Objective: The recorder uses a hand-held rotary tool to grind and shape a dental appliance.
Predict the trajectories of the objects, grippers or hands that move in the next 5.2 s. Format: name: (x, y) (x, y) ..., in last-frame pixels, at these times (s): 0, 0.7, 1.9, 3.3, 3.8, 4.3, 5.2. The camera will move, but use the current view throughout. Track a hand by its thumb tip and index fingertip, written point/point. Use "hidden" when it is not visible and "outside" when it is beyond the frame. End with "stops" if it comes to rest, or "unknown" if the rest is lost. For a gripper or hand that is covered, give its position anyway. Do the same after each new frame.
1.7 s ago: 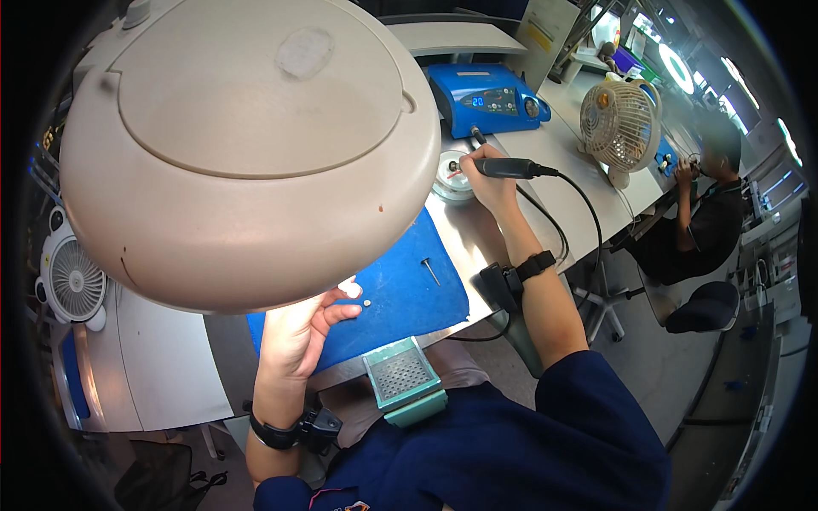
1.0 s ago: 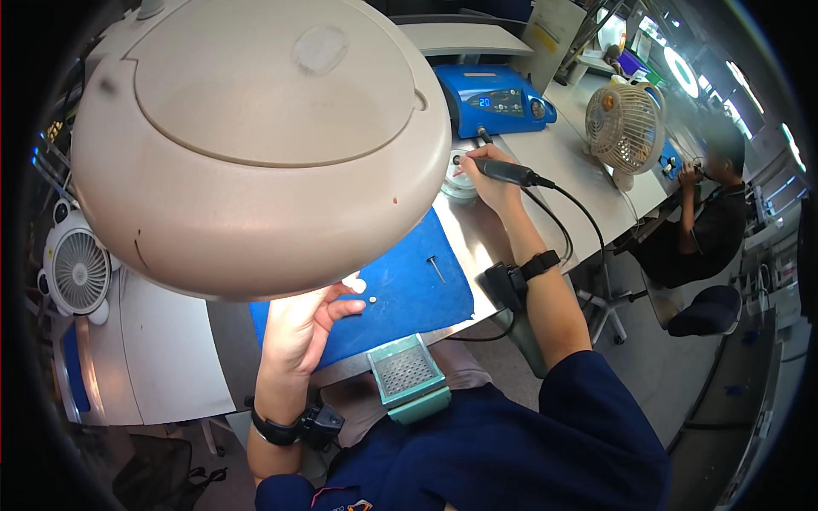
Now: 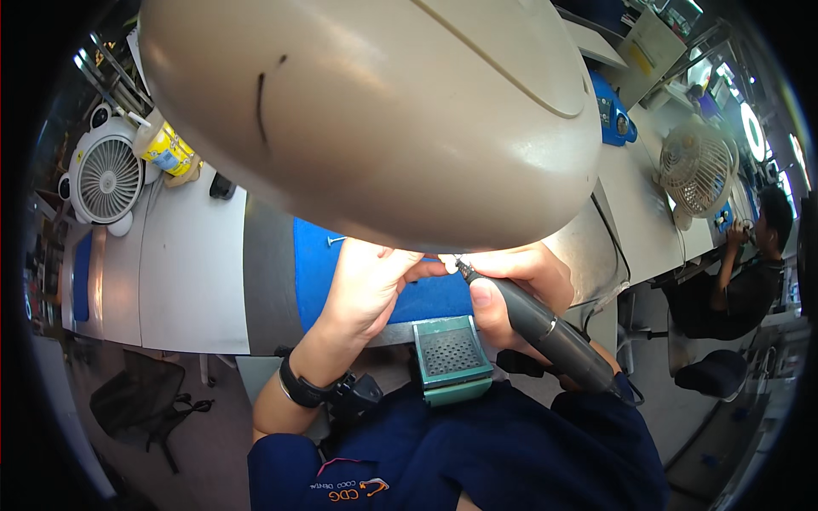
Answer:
black hand-held rotary tool: (544, 327) (538, 328) (535, 326) (535, 320) (541, 315) (514, 294) (513, 292)
small white dental bridge: (449, 261) (446, 261) (446, 258) (444, 258) (438, 245) (432, 233) (426, 231)
left hand: (421, 236)/(431, 216) (425, 236)/(437, 230) (425, 231)/(438, 230) (421, 229)/(439, 222) (422, 238)/(422, 218) (402, 220)/(413, 215) (402, 222)/(410, 213)
right hand: (472, 282)/(481, 257) (469, 276)/(472, 255) (469, 275)/(476, 261) (471, 273)/(474, 261) (464, 258)/(473, 237) (441, 253)/(457, 225) (445, 244)/(457, 221)

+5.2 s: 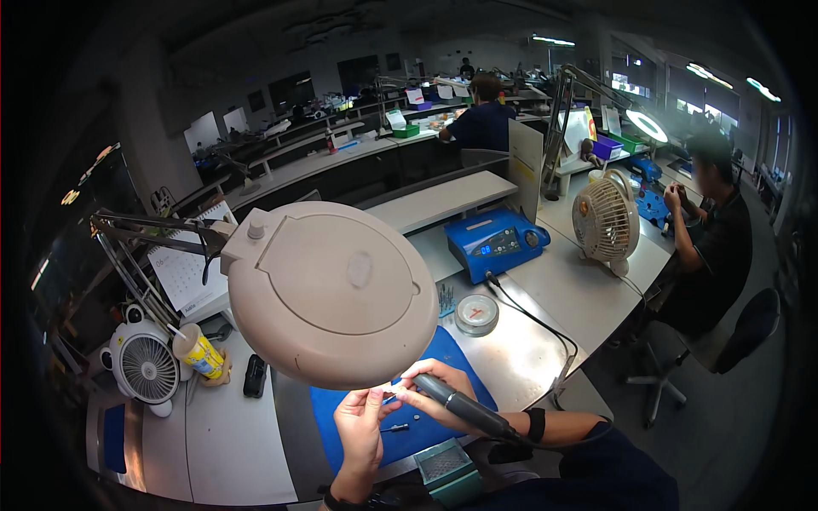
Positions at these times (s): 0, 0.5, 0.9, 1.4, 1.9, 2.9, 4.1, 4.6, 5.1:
black hand-held rotary tool: (461, 406) (455, 400) (456, 401) (459, 406) (482, 399) (466, 411) stops
small white dental bridge: (394, 390) (405, 408) (391, 405) (396, 389) (399, 392) (404, 399) hidden hidden hidden
left hand: (376, 388)/(381, 382) (391, 392)/(388, 374) (389, 393)/(392, 379) (382, 388)/(397, 386) (382, 384)/(398, 388) (387, 386)/(402, 391) unknown
right hand: (404, 393)/(406, 377) (407, 390)/(403, 382) (406, 391)/(403, 383) (409, 392)/(410, 375) (421, 390)/(416, 385) (417, 406)/(413, 396) stops

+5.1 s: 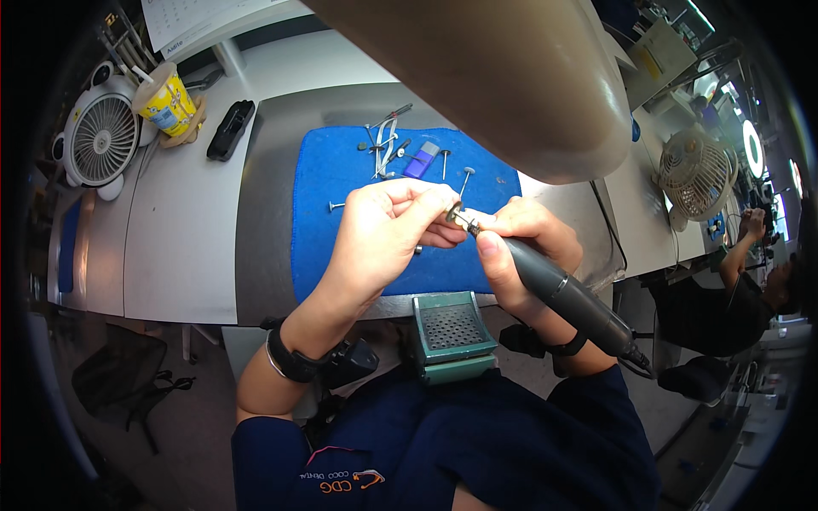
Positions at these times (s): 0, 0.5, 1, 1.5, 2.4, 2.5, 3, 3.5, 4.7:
black hand-held rotary tool: (556, 289) (572, 298) (568, 294) (568, 288) (568, 304) (567, 305) (569, 303) (558, 309) (559, 268)
small white dental bridge: hidden (479, 219) (473, 221) (468, 221) (464, 221) (462, 221) (462, 214) (456, 212) (477, 197)
right hand: (482, 241)/(489, 227) (510, 251)/(532, 222) (495, 245)/(507, 233) (493, 240)/(501, 225) (499, 248)/(513, 240) (497, 249)/(509, 242) (498, 251)/(508, 241) (490, 250)/(501, 237) (497, 216)/(521, 189)

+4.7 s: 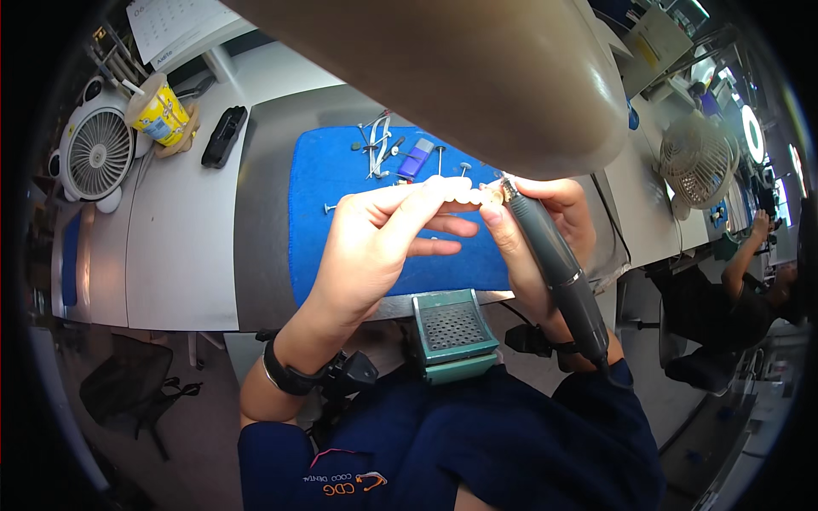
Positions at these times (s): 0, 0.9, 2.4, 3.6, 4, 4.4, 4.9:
black hand-held rotary tool: (557, 266) (561, 282) (543, 235) (565, 293) (566, 293) (567, 295) (556, 297)
small white dental bridge: (470, 195) (462, 209) (450, 244) (455, 214) (456, 215) (454, 215) (446, 207)
left hand: (437, 182)/(466, 188) (436, 185)/(450, 204) (453, 229)/(471, 217) (444, 202)/(451, 195) (442, 200)/(451, 193) (441, 200)/(452, 195) (425, 203)/(441, 192)
right hand: (492, 214)/(515, 185) (487, 234)/(499, 215) (467, 209)/(472, 182) (494, 245)/(503, 231) (492, 245)/(504, 230) (492, 249)/(506, 227) (484, 243)/(498, 226)

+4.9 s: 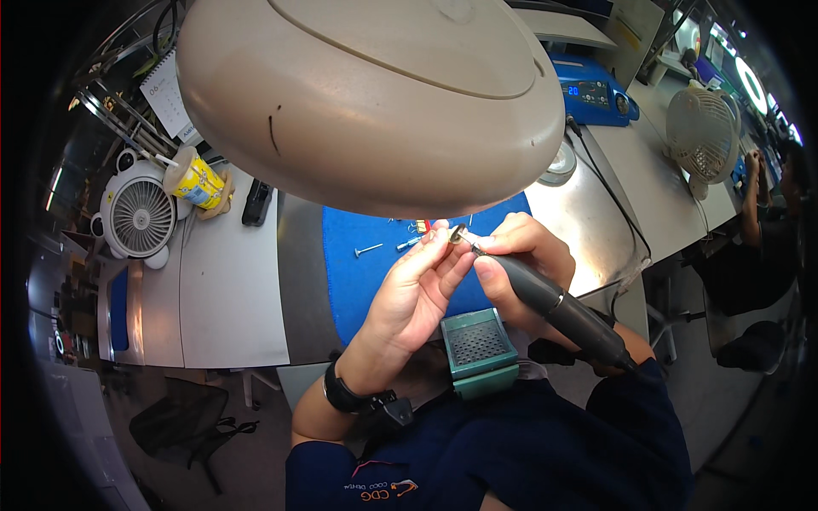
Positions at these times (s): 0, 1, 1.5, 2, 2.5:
black hand-held rotary tool: (552, 303) (561, 300) (560, 298) (596, 189) (585, 188)
small white dental bridge: (451, 238) (465, 244) (469, 263) (454, 261) hidden
left hand: (432, 237)/(445, 225) (473, 253)/(470, 235) (472, 254)/(476, 238) (454, 268)/(448, 262) (453, 264)/(446, 262)
right hand: (480, 264)/(489, 247) (486, 262)/(493, 247) (487, 263)/(490, 248) (545, 191)/(545, 207) (569, 203)/(596, 191)

